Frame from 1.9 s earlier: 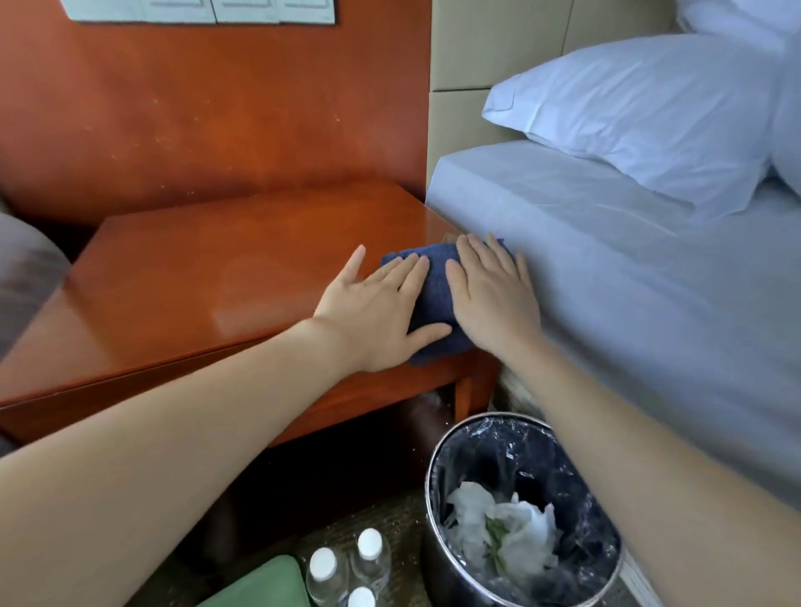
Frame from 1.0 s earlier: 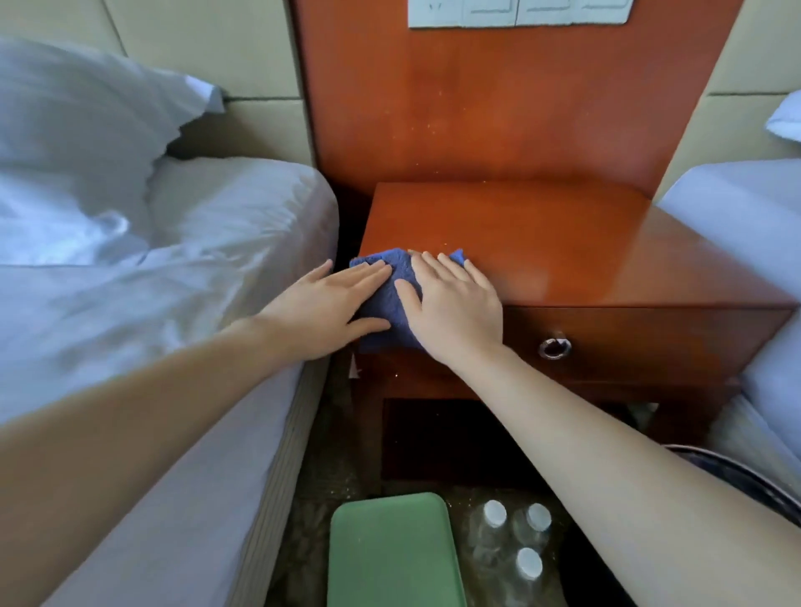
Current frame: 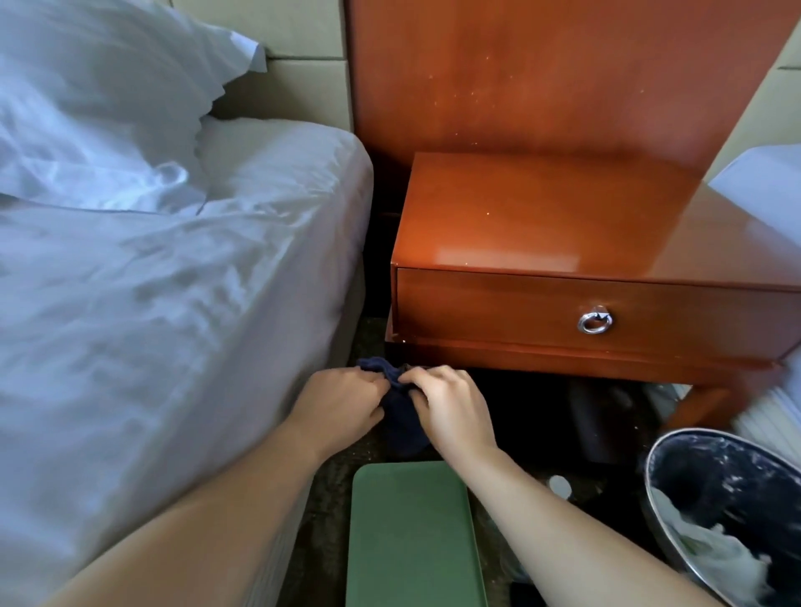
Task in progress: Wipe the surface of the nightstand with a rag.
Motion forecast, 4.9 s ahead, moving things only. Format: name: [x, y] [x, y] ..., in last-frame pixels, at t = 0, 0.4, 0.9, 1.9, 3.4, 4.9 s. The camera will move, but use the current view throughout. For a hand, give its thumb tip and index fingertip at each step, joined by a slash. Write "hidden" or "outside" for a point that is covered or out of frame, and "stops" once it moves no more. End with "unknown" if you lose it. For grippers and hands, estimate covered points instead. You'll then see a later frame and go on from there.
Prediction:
blue rag: [398, 403] [417, 357] [412, 373] [469, 222] [524, 221] [550, 226]
left hand: [373, 408]/[379, 396] [391, 363]/[400, 350] [372, 385]/[384, 363] [478, 243]/[448, 194] [444, 206]/[435, 174] [442, 197]/[433, 174]
right hand: [416, 397]/[402, 379] [440, 356]/[430, 341] [434, 360]/[422, 348] [471, 212]/[468, 205] [509, 201]/[500, 182] [514, 209]/[510, 186]

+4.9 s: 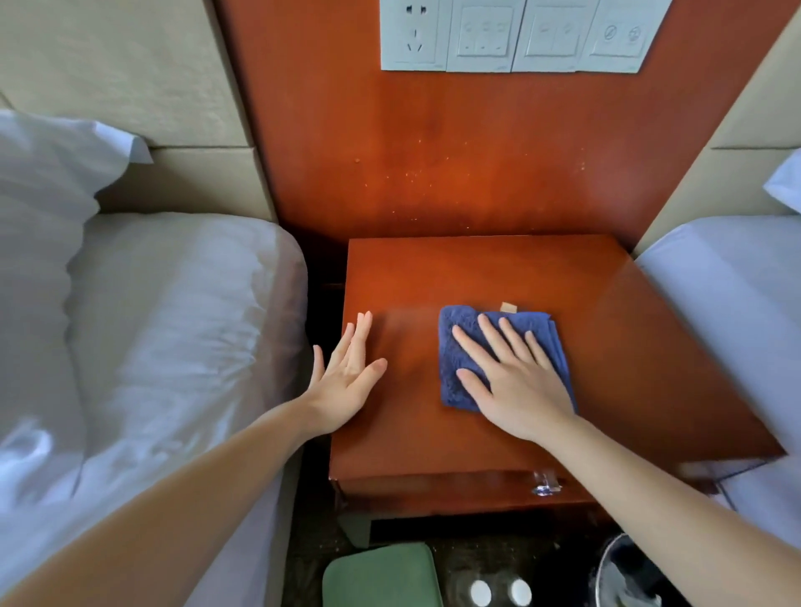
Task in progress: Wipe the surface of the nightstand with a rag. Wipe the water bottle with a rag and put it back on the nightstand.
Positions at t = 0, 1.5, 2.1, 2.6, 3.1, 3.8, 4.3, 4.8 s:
blue rag: [498, 358] [688, 398] [577, 364] [579, 376] stops
left hand: [382, 359]/[369, 312] [381, 364]/[384, 321] [415, 379]/[396, 317] [497, 514]/[473, 405] outside/[544, 606] outside outside/[447, 579] outside/[453, 562]
right hand: [460, 367]/[455, 325] [664, 403]/[644, 373] [516, 366]/[527, 317] [555, 476]/[549, 398] outside outside outside/[482, 575] [478, 596]/[469, 570]

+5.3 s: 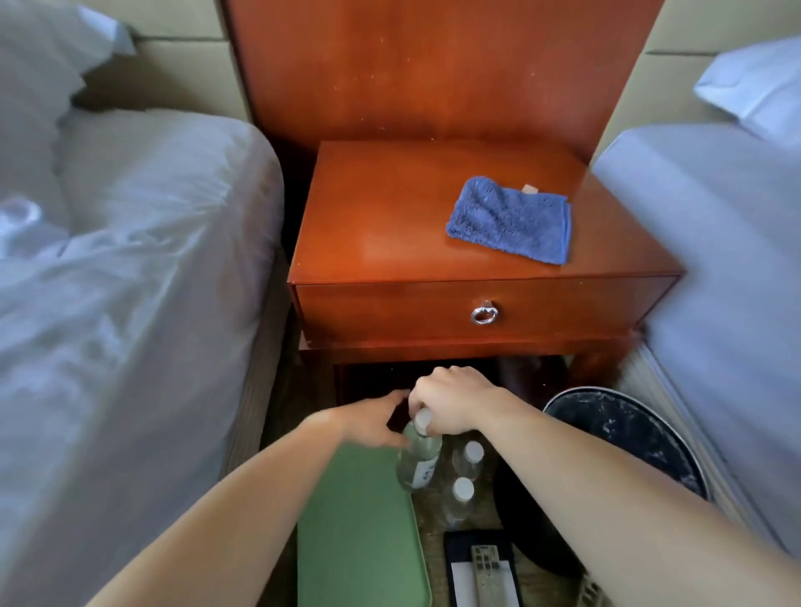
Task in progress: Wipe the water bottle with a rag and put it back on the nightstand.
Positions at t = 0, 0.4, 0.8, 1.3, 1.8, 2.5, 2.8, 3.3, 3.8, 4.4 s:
blue rag: [511, 221] [511, 221] [511, 221] [511, 221] [511, 221] [506, 214] [504, 160] [424, 98] [435, 163] [484, 149]
clear water bottle with white cap: [419, 452] [447, 402] [467, 246] [414, 165] [427, 163] [432, 153] [434, 153] [426, 166] [442, 162] [460, 177]
left hand: [416, 443]/[411, 389] [431, 398]/[429, 366] [462, 252]/[468, 222] [400, 195]/[403, 137] [422, 201]/[412, 155] [437, 183]/[424, 146] [438, 187]/[420, 150] [434, 197]/[423, 168] [437, 193]/[429, 154] [438, 194]/[425, 162]
right hand: [429, 422]/[411, 416] [470, 357]/[448, 351] [514, 153]/[473, 146] [427, 57]/[408, 33] [431, 75]/[413, 62] [465, 208]/[500, 188] [524, 134]/[502, 151] [410, 104]/[432, 85] [418, 158]/[437, 130] [505, 111]/[500, 127]

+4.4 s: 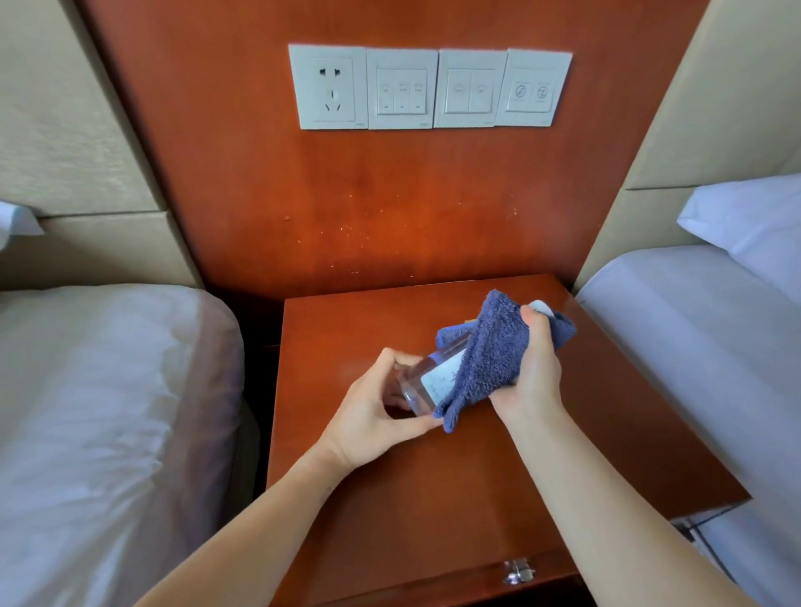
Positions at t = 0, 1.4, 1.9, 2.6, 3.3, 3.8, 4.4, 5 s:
blue rag: [493, 353] [495, 357] [554, 371] [545, 389] [494, 391] [575, 399] [561, 384] [515, 395]
clear water bottle with white cap: [461, 365] [449, 361] [462, 371] [455, 379] [469, 372] [476, 376] [469, 382] [470, 385]
left hand: [444, 422]/[423, 371] [427, 394]/[410, 367] [438, 404]/[422, 357] [430, 420]/[411, 371] [437, 421]/[407, 380] [427, 397]/[413, 369] [434, 408]/[409, 376] [440, 422]/[422, 377]
right hand: [512, 306]/[504, 312] [513, 316]/[519, 320] [542, 335]/[561, 322] [493, 376]/[491, 357] [430, 381]/[428, 365] [549, 368]/[544, 355] [526, 362]/[520, 343] [452, 378]/[450, 362]

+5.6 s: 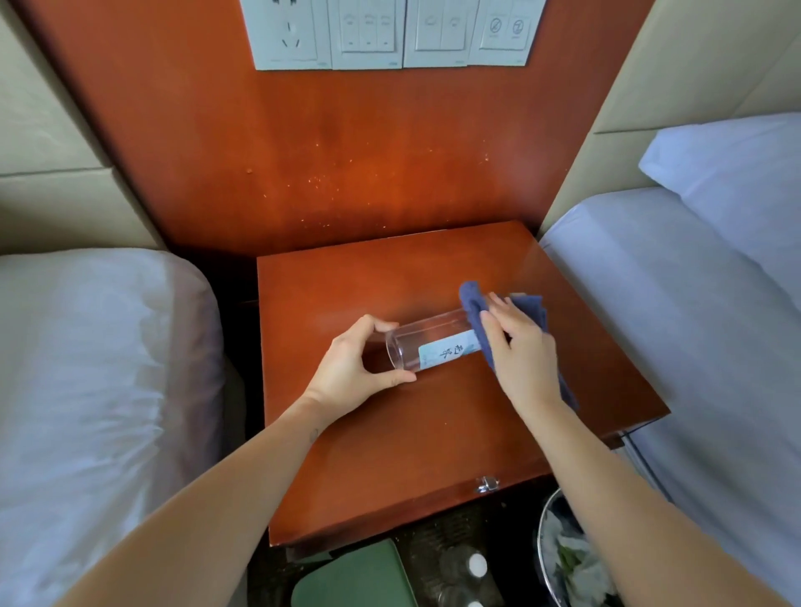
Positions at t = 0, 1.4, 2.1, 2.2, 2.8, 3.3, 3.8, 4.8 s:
blue rag: [513, 338] [506, 345] [513, 341] [511, 343] [506, 340] [520, 335] [465, 339] [506, 345]
clear water bottle with white cap: [442, 342] [431, 348] [439, 343] [437, 346] [437, 341] [441, 331] [452, 331] [421, 348]
right hand: [485, 315]/[485, 307] [451, 326]/[441, 329] [475, 313]/[472, 308] [482, 321]/[473, 307] [474, 322]/[469, 307] [494, 303]/[487, 294] [412, 329]/[405, 316] [459, 318]/[454, 302]

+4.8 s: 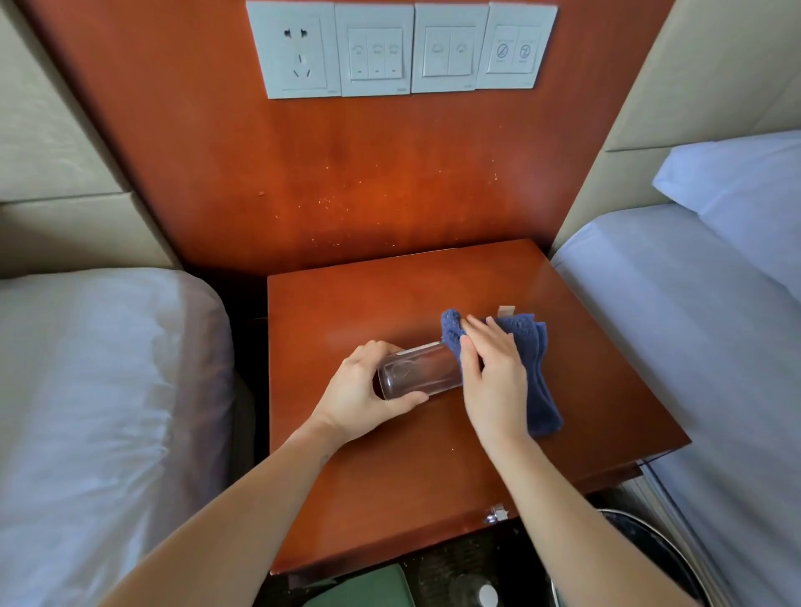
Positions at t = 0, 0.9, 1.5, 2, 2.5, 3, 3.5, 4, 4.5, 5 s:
blue rag: [516, 368] [480, 357] [564, 387] [488, 295] [474, 317] [496, 411] [490, 418] stops
clear water bottle with white cap: [428, 370] [444, 363] [446, 356] [422, 334] [456, 382] [384, 276] [445, 289] [450, 236] [444, 203] [443, 201]
left hand: [424, 394]/[405, 357] [422, 396]/[408, 355] [416, 386]/[403, 348] [449, 338]/[411, 274] [489, 349]/[455, 301] [329, 266]/[325, 270] [456, 348]/[409, 308] [445, 284]/[427, 256] [434, 250]/[424, 240] [423, 251]/[423, 239]
right hand: [467, 340]/[462, 324] [436, 343]/[429, 349] [529, 358]/[533, 337] [533, 271]/[513, 279] [473, 324]/[466, 310] [437, 417]/[435, 371] [421, 251]/[430, 270] [434, 250]/[458, 214] [431, 225]/[449, 203] [440, 246]/[457, 213]

